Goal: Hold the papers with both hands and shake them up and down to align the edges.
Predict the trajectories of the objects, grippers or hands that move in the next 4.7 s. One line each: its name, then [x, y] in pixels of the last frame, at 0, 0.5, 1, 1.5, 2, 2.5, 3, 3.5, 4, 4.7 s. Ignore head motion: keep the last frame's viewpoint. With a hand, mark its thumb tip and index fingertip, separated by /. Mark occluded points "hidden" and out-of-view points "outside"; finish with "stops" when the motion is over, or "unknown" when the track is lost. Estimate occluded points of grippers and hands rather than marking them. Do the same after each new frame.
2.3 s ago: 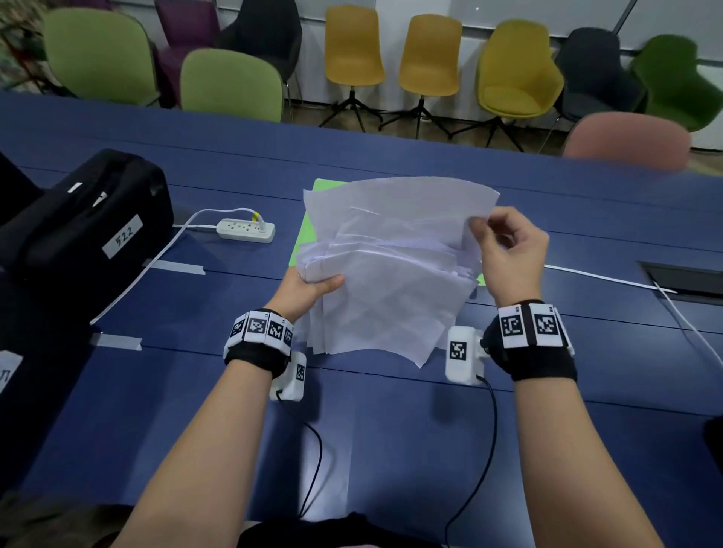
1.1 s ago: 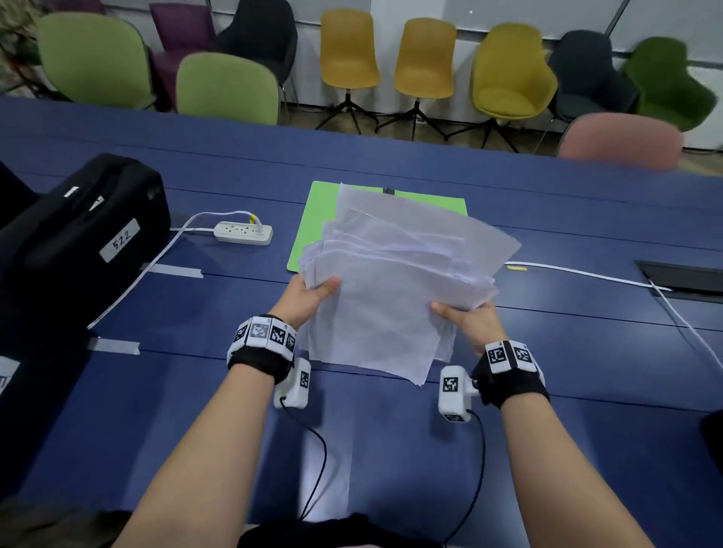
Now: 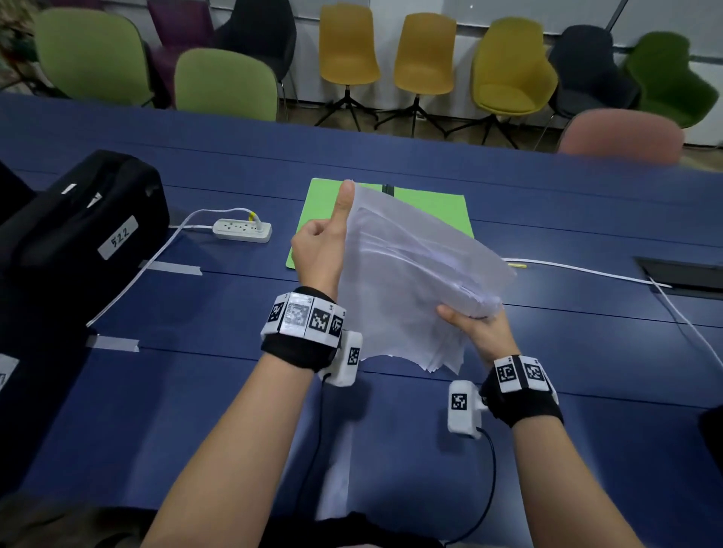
stack of white papers: [412, 280] [409, 286] [410, 296] [402, 308] [407, 275] [402, 289] [409, 290] [411, 285] [413, 291] [401, 294]
left hand: [348, 182]/[321, 240] [369, 189]/[344, 221] [381, 205]/[323, 216] [360, 277]/[323, 233] [362, 273]/[358, 259] [369, 232]/[335, 270] [371, 229]/[339, 268] [375, 230]/[363, 254] [365, 229]/[352, 256] [370, 246]/[358, 243]
right hand: [439, 311]/[447, 288] [432, 325]/[439, 300] [432, 328]/[441, 302] [454, 303]/[460, 297] [452, 274]/[456, 270] [457, 252]/[457, 255] [477, 250]/[474, 253] [470, 240]/[472, 237] [488, 256]/[492, 256] [440, 291]/[473, 248]

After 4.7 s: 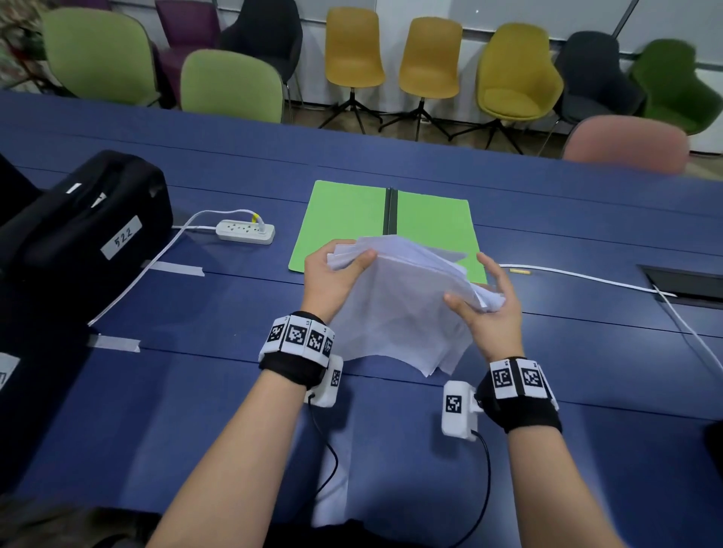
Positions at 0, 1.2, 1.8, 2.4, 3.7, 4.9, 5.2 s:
stack of white papers: [404, 301] [414, 304] [416, 299] [408, 301] [387, 316] [385, 329] [385, 330]
left hand: [374, 251]/[361, 248] [376, 242]/[361, 263] [379, 242]/[369, 254] [357, 235]/[335, 239] [314, 292]/[314, 301] [320, 288]/[304, 312] [316, 282]/[302, 294]
right hand: [443, 298]/[478, 255] [462, 281]/[470, 278] [468, 268]/[472, 274] [445, 295]/[461, 283] [440, 331]/[440, 332] [458, 309]/[454, 323] [465, 308]/[459, 332]

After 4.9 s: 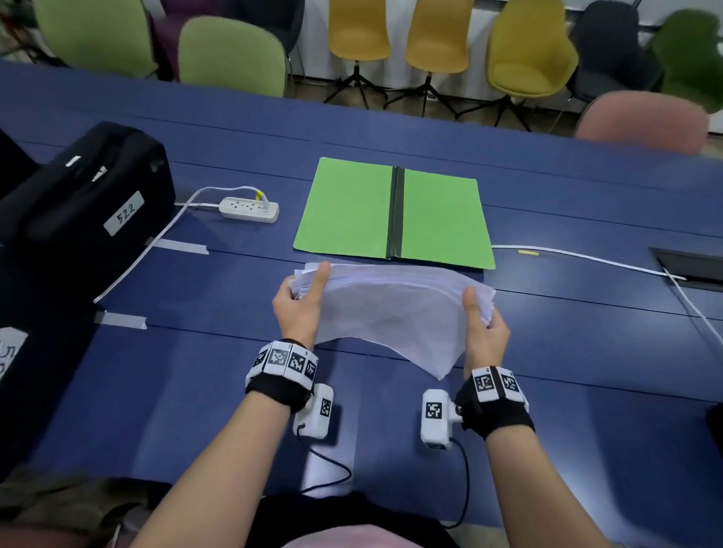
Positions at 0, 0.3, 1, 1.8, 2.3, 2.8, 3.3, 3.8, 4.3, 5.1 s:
stack of white papers: [393, 307] [393, 309] [393, 310] [393, 311] [391, 312] [392, 313] [383, 315] [383, 312] [384, 321] [404, 256]
left hand: [328, 265]/[312, 290] [323, 259]/[309, 272] [335, 272]/[317, 277] [327, 248]/[304, 289] [330, 265]/[306, 268] [332, 263]/[303, 271] [331, 263]/[318, 270] [322, 275]/[315, 279] [390, 293]/[370, 284] [355, 246]/[367, 246]
right hand: [468, 288]/[463, 302] [475, 287]/[468, 312] [474, 300]/[464, 311] [474, 284]/[475, 305] [470, 297]/[470, 309] [473, 301]/[479, 296] [439, 342]/[445, 325] [436, 330]/[438, 328] [422, 278]/[431, 296] [449, 258]/[446, 256]

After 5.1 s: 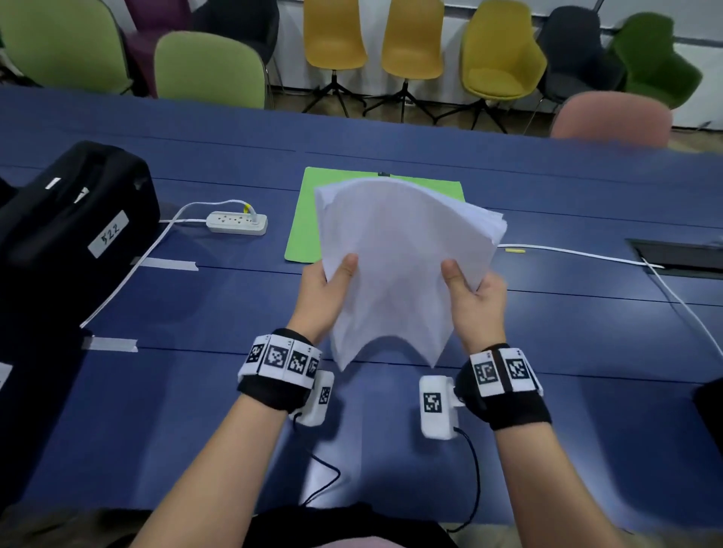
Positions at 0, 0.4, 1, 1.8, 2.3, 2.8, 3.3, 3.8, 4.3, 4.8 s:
stack of white papers: [401, 262] [398, 297] [405, 292] [389, 320] [395, 317] [381, 316] [385, 319] [393, 281] [392, 299] [394, 304]
left hand: [353, 255]/[364, 255] [358, 236]/[348, 278] [384, 240]/[374, 266] [385, 262]/[380, 284] [298, 312]/[296, 310] [323, 295]/[322, 297] [351, 285]/[340, 285] [319, 267]/[311, 269] [353, 252]/[334, 278] [340, 269]/[324, 282]
right hand: [446, 262]/[442, 260] [459, 259]/[453, 297] [445, 256]/[441, 260] [412, 290]/[427, 297] [468, 284]/[452, 281] [435, 313]/[434, 309] [437, 317]/[439, 317] [446, 287]/[441, 282] [433, 280]/[436, 284] [445, 264]/[451, 295]

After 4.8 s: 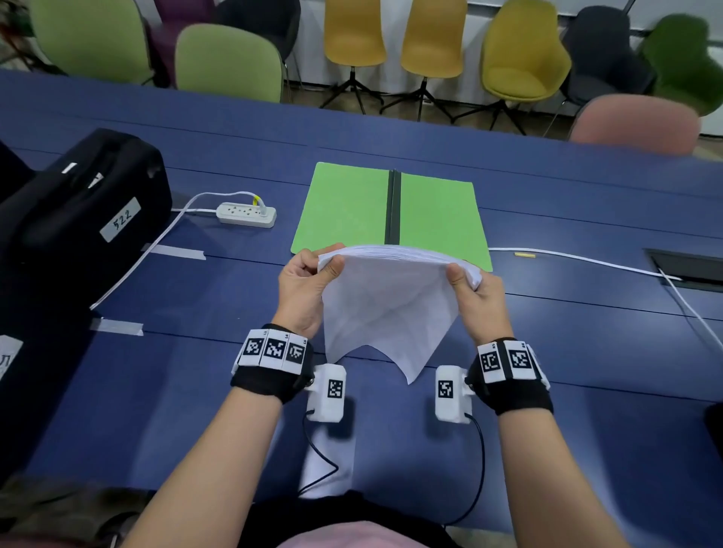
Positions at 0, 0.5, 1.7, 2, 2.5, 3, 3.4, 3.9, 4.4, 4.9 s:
stack of white papers: [392, 302] [392, 296] [394, 309] [387, 283] [380, 315] [380, 318] [378, 315] [363, 320] [370, 322] [406, 278]
left hand: [340, 263]/[322, 275] [368, 259]/[366, 244] [295, 290]/[291, 296] [321, 276]/[318, 275] [315, 277]/[313, 291] [315, 279]/[311, 290] [315, 277]/[304, 289] [307, 275]/[307, 293] [304, 312]/[300, 315] [358, 257]/[354, 249]
right hand: [446, 263]/[450, 295] [433, 273]/[435, 282] [466, 295]/[458, 300] [447, 301]/[447, 292] [442, 299]/[437, 305] [456, 302]/[450, 296] [459, 298]/[449, 291] [386, 326]/[405, 301] [411, 305]/[415, 313] [461, 302]/[449, 300]

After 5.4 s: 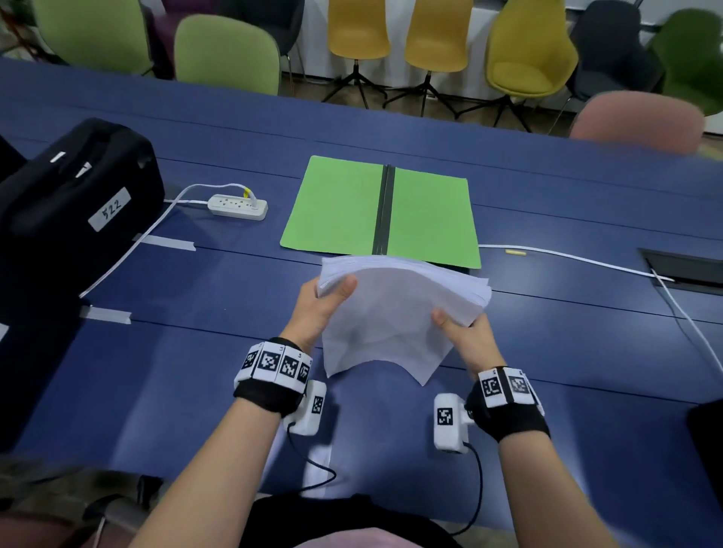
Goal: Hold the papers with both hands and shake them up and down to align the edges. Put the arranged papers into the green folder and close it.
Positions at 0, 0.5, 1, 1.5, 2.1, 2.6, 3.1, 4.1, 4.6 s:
stack of white papers: [393, 314] [395, 312] [355, 332] [295, 343] [289, 327] [289, 313] [314, 344] [407, 363] [410, 363]
green folder: [384, 211] [384, 211] [384, 211] [384, 211] [381, 237] [364, 287] [346, 363] stops
left hand: [357, 272]/[360, 283] [356, 261]/[342, 288] [311, 329]/[312, 325] [258, 341]/[251, 347] [252, 327]/[253, 330] [254, 320]/[252, 319] [277, 345]/[270, 347] [260, 370]/[214, 345] [250, 341]/[223, 334]
right hand: [427, 304]/[434, 304] [432, 296]/[438, 295] [406, 276]/[404, 284] unknown

